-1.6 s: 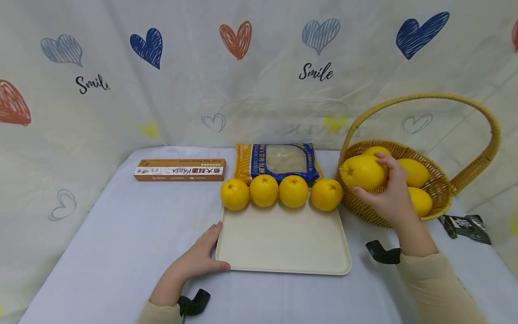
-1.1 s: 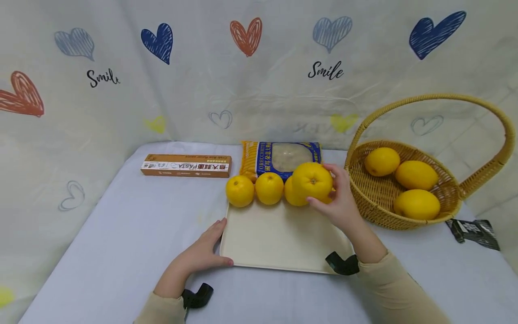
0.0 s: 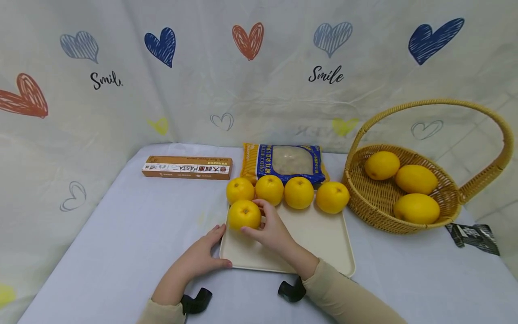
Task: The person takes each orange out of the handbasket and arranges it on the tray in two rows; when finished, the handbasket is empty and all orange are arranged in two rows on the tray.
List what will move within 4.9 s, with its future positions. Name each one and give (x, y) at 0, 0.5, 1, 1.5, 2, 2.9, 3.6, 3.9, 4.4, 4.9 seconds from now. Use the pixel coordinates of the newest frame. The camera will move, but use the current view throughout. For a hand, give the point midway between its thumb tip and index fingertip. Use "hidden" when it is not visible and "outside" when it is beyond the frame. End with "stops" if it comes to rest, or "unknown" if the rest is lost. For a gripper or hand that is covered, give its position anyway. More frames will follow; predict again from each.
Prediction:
orange: (417, 209) (417, 209) (417, 209) (417, 209) (417, 209) (417, 209) (418, 207) (418, 206) (418, 203) (410, 188)
right hand: (253, 214) (249, 218) (247, 220) (248, 220) (317, 190) (409, 192) (413, 201) (412, 202) (414, 196) (410, 183)

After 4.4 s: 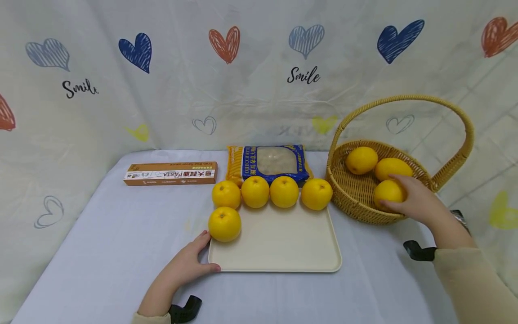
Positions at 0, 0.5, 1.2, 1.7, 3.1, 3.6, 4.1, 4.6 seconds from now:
orange: (390, 194) (382, 181) (355, 176) (342, 177) (265, 213) (259, 220) stops
right hand: (392, 188) (387, 176) (369, 170) (352, 170) (272, 207) (265, 213) stops

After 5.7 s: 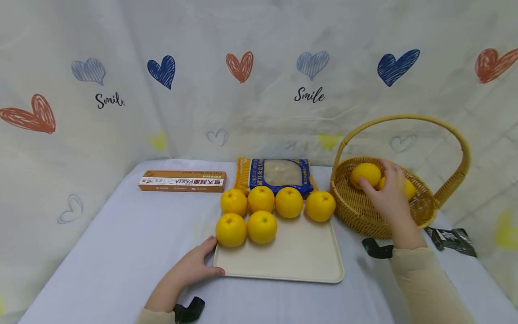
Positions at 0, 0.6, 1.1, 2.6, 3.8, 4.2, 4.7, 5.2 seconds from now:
orange: (398, 187) (394, 186) (393, 186) (323, 183) (312, 194) (305, 202) (300, 209) (297, 215)
right hand: (375, 170) (397, 180) (401, 183) (336, 184) (322, 191) (315, 196) (307, 204) (303, 212)

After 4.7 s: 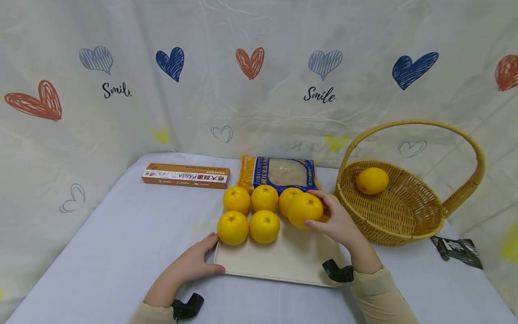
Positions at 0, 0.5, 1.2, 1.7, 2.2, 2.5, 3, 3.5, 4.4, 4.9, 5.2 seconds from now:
orange: (305, 211) (302, 217) (297, 227) stops
right hand: (313, 207) (309, 214) (302, 224) (301, 227) (302, 225) (305, 223) (358, 190) (379, 189) (375, 186) (376, 182) (384, 185)

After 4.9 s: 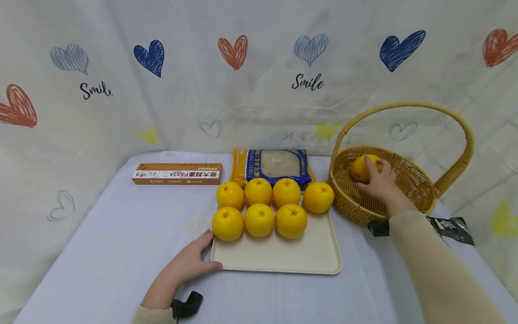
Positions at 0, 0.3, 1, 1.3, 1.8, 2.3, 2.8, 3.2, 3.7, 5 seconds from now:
orange: (366, 168) (370, 171) (370, 172) (369, 172) (372, 162) (370, 160) (360, 165) (356, 175) (355, 188) (330, 212)
right hand: (368, 169) (377, 171) (377, 170) (377, 170) (380, 162) (381, 163) (370, 168) (366, 176) (369, 184) (336, 210)

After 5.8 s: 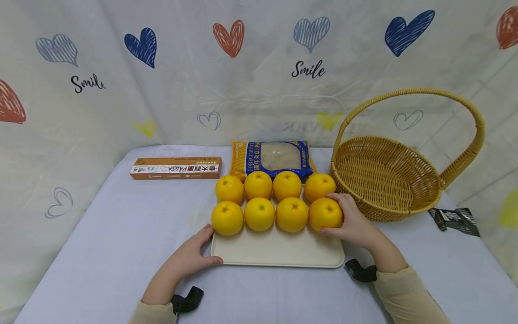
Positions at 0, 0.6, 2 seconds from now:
right hand: (331, 214) (331, 214) (339, 203)

